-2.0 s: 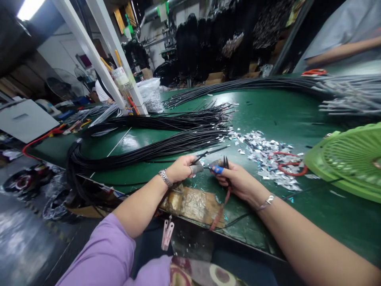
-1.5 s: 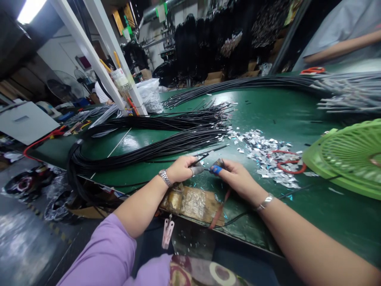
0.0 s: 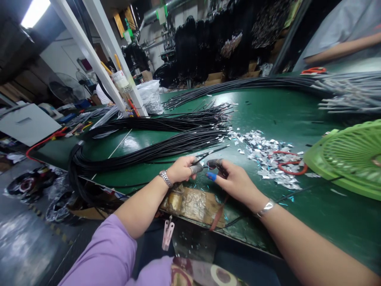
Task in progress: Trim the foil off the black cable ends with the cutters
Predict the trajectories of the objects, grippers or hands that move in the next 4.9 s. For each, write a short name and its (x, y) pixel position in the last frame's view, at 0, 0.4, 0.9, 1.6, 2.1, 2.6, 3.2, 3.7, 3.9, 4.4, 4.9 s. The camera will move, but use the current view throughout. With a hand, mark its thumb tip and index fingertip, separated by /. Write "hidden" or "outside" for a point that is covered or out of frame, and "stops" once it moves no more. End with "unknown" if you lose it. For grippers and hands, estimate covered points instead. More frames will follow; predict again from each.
small cutters with red strap: (223, 170) (224, 171) (223, 170) (220, 171) (236, 162) (230, 163) (226, 168) stops
left hand: (204, 169)/(198, 170) (208, 175)/(198, 175) (208, 172)/(197, 172) (207, 175)/(197, 175) (209, 172)/(200, 172) (205, 170)/(198, 170) (210, 170)/(199, 170) (209, 170)/(199, 170) (209, 170)/(199, 170) (210, 174)/(199, 174) (206, 172)/(201, 175)
right hand: (208, 172)/(211, 172) (209, 173)/(211, 178) (209, 172)/(211, 175) (210, 173)/(221, 179) (221, 160)/(229, 162) (213, 163)/(215, 166) (210, 167)/(212, 170) (210, 169)/(212, 170) (210, 170)/(212, 170) (209, 172)/(212, 172) (207, 173)/(212, 172)

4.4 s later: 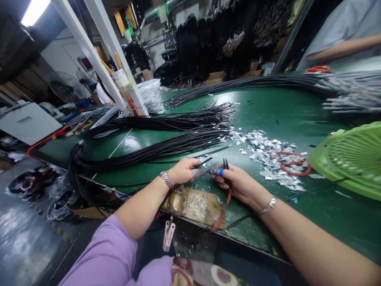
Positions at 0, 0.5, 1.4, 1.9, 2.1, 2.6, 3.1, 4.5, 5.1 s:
small cutters with red strap: (226, 169) (226, 168) (224, 167) (221, 171) (221, 171) (224, 171) (226, 169) (185, 275) (178, 265)
small bunch of black cables: (199, 164) (200, 165) (198, 161) (200, 161) (201, 161) (201, 162) (203, 165) (164, 262) (166, 260)
left hand: (211, 174)/(201, 174) (207, 172)/(202, 175) (207, 169)/(200, 171) (206, 171)/(201, 172) (207, 170)/(201, 172) (208, 171)/(202, 174) (200, 170)/(200, 170) (173, 283)/(170, 271) outside/(172, 281)
right hand: (211, 172)/(214, 173) (209, 174)/(214, 173) (214, 172)/(210, 155) (216, 174)/(209, 165) (216, 173)/(209, 165) (217, 172)/(210, 163) (211, 170)/(211, 163) outside (176, 279)/(181, 279)

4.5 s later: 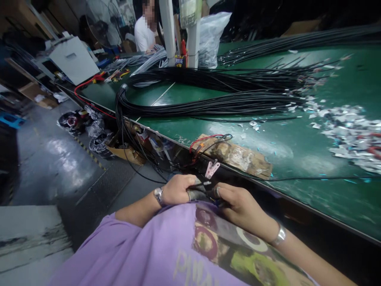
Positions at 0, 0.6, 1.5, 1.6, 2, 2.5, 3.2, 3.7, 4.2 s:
small cutters with red strap: (217, 196) (210, 191) (232, 179) (226, 182) (232, 187) (221, 193) (216, 194) (225, 198) (209, 196)
small bunch of black cables: (198, 186) (199, 186) (194, 176) (194, 171) (193, 171) (196, 181) (200, 188) (195, 180) (190, 178)
left hand: (206, 198)/(201, 193) (206, 202)/(200, 199) (201, 189)/(198, 189) (202, 185)/(198, 184) (202, 184)/(197, 184) (205, 191)/(197, 190) (199, 194)/(196, 195) (201, 195)/(195, 193) (195, 193)/(190, 193)
right hand: (228, 205)/(222, 208) (208, 197)/(211, 199) (219, 172)/(220, 184) (223, 166)/(214, 181) (218, 184)/(216, 185) (222, 196)/(206, 184) (222, 202)/(212, 194) (219, 195)/(209, 190) (209, 195)/(199, 198)

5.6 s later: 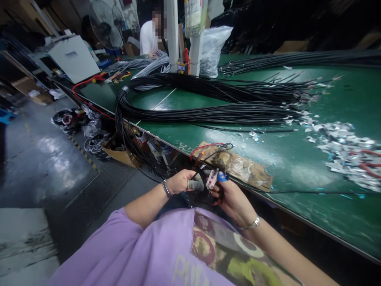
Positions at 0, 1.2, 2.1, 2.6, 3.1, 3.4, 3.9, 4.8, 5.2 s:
small cutters with red strap: (225, 180) (217, 199) (254, 197) (285, 176) (319, 154) (341, 140) (293, 142) (292, 146) (310, 140)
small bunch of black cables: (196, 175) (197, 192) (186, 179) (225, 140) (266, 146) (260, 135) (265, 134) (261, 148) (264, 140)
left hand: (207, 187)/(198, 188) (208, 212)/(198, 204) (194, 185)/(194, 191) (226, 147)/(223, 139) (262, 148)/(264, 148) (273, 140)/(270, 141) (281, 137)/(260, 139) (247, 151)/(250, 153) (273, 143)/(258, 144)
right hand: (216, 171)/(217, 187) (203, 204)/(209, 206) (235, 199)/(234, 202) unknown

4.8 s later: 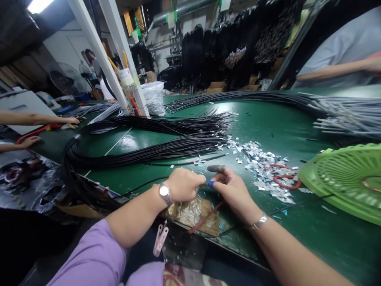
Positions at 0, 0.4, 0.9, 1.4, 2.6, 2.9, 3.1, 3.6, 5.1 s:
small cutters with red strap: (223, 179) (229, 174) (223, 176) (229, 178) (218, 179) (221, 179) (222, 180) (224, 178) (214, 178)
small bunch of black cables: (204, 184) (202, 177) (201, 178) (197, 176) (199, 176) (200, 177) (200, 177) (200, 175) (199, 173)
left hand: (194, 189)/(198, 189) (207, 180)/(199, 181) (205, 178)/(200, 180) (192, 183)/(194, 181) (194, 179)/(195, 177) (192, 181)/(196, 179) (194, 180)/(195, 179) (196, 179)/(195, 179) (198, 173)/(196, 177)
right hand: (211, 181)/(209, 169) (214, 176)/(212, 169) (207, 177)/(210, 166) (215, 180)/(217, 175) (201, 177)/(206, 180) (202, 178)/(207, 181) (204, 178)/(208, 181) (203, 178)/(212, 179) (205, 178)/(205, 183)

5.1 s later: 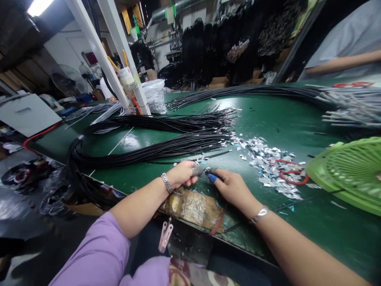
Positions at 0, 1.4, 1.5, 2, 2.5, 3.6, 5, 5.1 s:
small cutters with red strap: (218, 176) (226, 172) (226, 173) (226, 174) (222, 176) (231, 174) (225, 178) (225, 178)
small bunch of black cables: (202, 171) (204, 172) (204, 173) (203, 176) (202, 174) (205, 180) (205, 184) (205, 184)
left hand: (201, 171)/(199, 175) (210, 172)/(201, 175) (210, 174)/(200, 176) (211, 181)/(199, 179) (203, 178)/(198, 179) (204, 183)/(200, 184) (202, 186)/(200, 186) (202, 186)/(200, 186)
right hand: (209, 175)/(209, 181) (207, 173)/(214, 176) (208, 173)/(213, 176) (211, 179)/(211, 178) (208, 178)/(208, 170) (211, 177)/(212, 173) (209, 184)/(214, 179) (208, 183)/(213, 179)

